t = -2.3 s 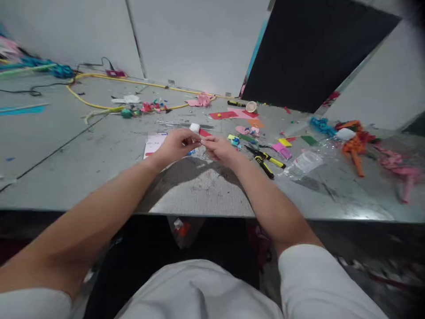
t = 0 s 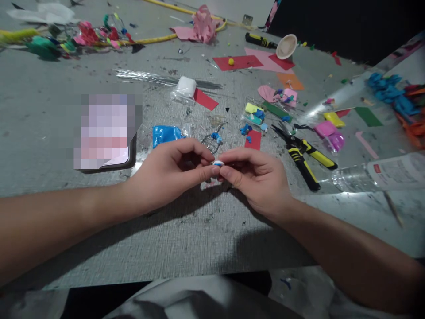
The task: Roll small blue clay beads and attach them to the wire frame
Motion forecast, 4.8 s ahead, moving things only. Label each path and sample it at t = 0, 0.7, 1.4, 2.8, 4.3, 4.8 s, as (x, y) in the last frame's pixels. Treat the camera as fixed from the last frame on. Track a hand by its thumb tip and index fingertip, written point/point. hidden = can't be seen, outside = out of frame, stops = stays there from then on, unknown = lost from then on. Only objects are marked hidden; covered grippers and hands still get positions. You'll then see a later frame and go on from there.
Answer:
left hand: (226, 172)/(213, 169) (224, 173)/(221, 172) (221, 169)/(220, 164) (218, 179)/(218, 179) (217, 171)/(218, 178) (215, 169)/(221, 168)
right hand: (218, 169)/(219, 164) (217, 166)/(221, 168) (217, 166)/(219, 166) (227, 176)/(213, 176) (224, 170)/(222, 172) (219, 170)/(218, 173)

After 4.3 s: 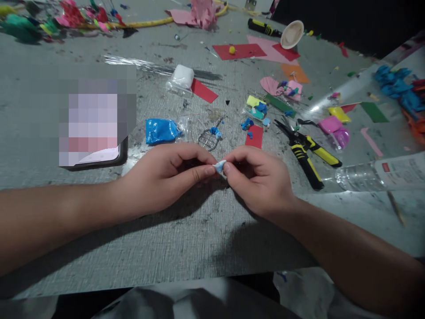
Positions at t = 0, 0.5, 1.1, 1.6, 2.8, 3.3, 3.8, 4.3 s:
left hand: (216, 169)/(216, 177) (213, 167)/(219, 166) (218, 170)/(221, 166) (212, 170)/(204, 193) (213, 167)/(210, 178) (217, 175)/(207, 191) (219, 172)/(199, 191) (218, 169)/(204, 190)
right hand: (223, 168)/(220, 171) (218, 168)/(216, 171) (222, 165)/(215, 166) (211, 175)/(217, 177) (224, 164)/(219, 166) (216, 175)/(214, 174) (221, 159)/(220, 161) (215, 170)/(212, 163)

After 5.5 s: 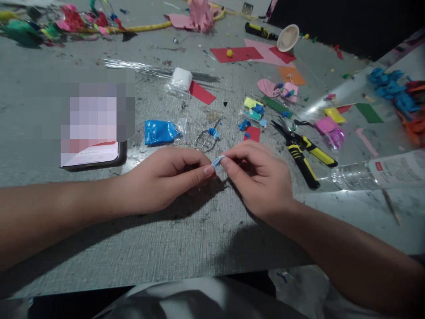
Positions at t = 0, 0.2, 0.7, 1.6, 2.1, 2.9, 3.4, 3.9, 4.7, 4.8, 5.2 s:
light blue clay piece: (217, 161) (213, 168) (216, 168) (215, 168) (214, 170) (217, 163) (212, 169) (216, 170) (216, 167) (215, 167) (213, 167)
left hand: (214, 170)/(203, 189) (214, 162)/(203, 186) (213, 169)/(194, 191) (214, 171)/(201, 193) (213, 167)/(196, 190) (217, 177)/(204, 197) (214, 178)/(206, 195) (215, 186)/(193, 200) (214, 179)/(195, 195) (214, 180)/(199, 197) (217, 184)/(203, 192)
right hand: (224, 162)/(220, 166) (216, 172)/(213, 173) (213, 176)/(213, 177) (215, 172)/(215, 176) (209, 177)/(215, 180) (222, 162)/(220, 164) (217, 171)/(211, 168) (225, 161)/(222, 167) (222, 161)/(220, 166) (220, 163)/(218, 168) (214, 172)/(219, 179)

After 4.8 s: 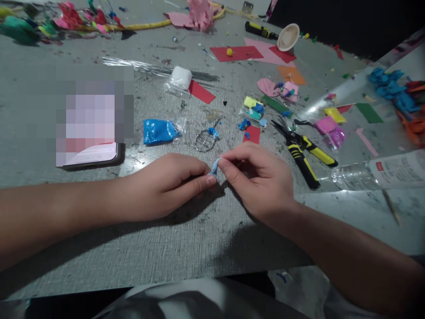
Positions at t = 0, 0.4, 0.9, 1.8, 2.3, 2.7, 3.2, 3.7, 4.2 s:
left hand: (214, 180)/(198, 197) (216, 184)/(203, 192) (214, 183)/(192, 199) (216, 181)/(196, 196) (214, 180)/(201, 190) (215, 177)/(201, 196) (214, 172)/(205, 189) (216, 182)/(198, 199) (211, 169)/(197, 194)
right hand: (220, 163)/(218, 168) (214, 172)/(219, 179) (218, 163)/(219, 167) (224, 161)/(221, 168) (211, 170)/(211, 162) (222, 158)/(221, 165) (214, 173)/(213, 175) (225, 157)/(220, 159) (212, 176)/(206, 167)

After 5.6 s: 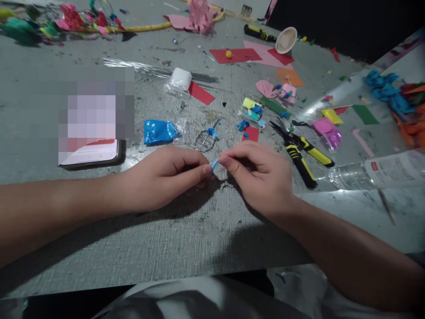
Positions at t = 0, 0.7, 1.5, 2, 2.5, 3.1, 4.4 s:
light blue clay piece: (215, 164) (213, 169) (212, 167) (209, 162) (206, 171) (211, 167) (224, 172)
left hand: (214, 171)/(203, 190) (214, 174)/(201, 195) (207, 172)/(213, 172) (207, 170)/(214, 161) (206, 171)/(212, 175) (210, 171)/(207, 166) (210, 175)/(214, 176)
right hand: (219, 159)/(220, 168) (204, 180)/(209, 176) (205, 174)/(209, 167) (216, 166)/(208, 166) (200, 183)/(206, 175) (211, 176)/(201, 161) (211, 158)/(215, 167)

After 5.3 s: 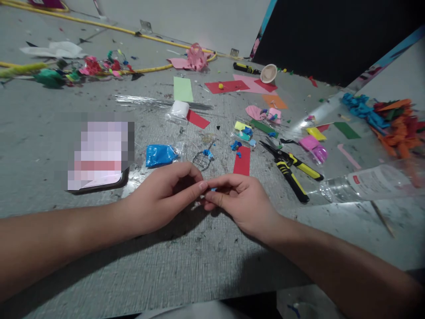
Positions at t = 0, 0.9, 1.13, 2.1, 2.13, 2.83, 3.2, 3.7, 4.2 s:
light blue clay piece: (211, 189) (198, 172) (195, 168) (197, 168) (197, 168) (205, 184) (200, 181) (194, 176) hidden
left hand: (208, 183)/(201, 191) (203, 180)/(200, 171) (201, 174)/(196, 169) (200, 174)/(193, 176) (200, 173)/(194, 175) (207, 187)/(209, 193) (206, 190)/(206, 200) (200, 179)/(199, 180) (200, 177)/(201, 178)
right hand: (198, 197)/(201, 187) (190, 210)/(202, 179) (190, 209)/(202, 174) (213, 176)/(211, 164) (213, 176)/(211, 165) (211, 187)/(206, 191) (220, 183)/(218, 192) (210, 183)/(211, 187) (198, 208)/(202, 198)

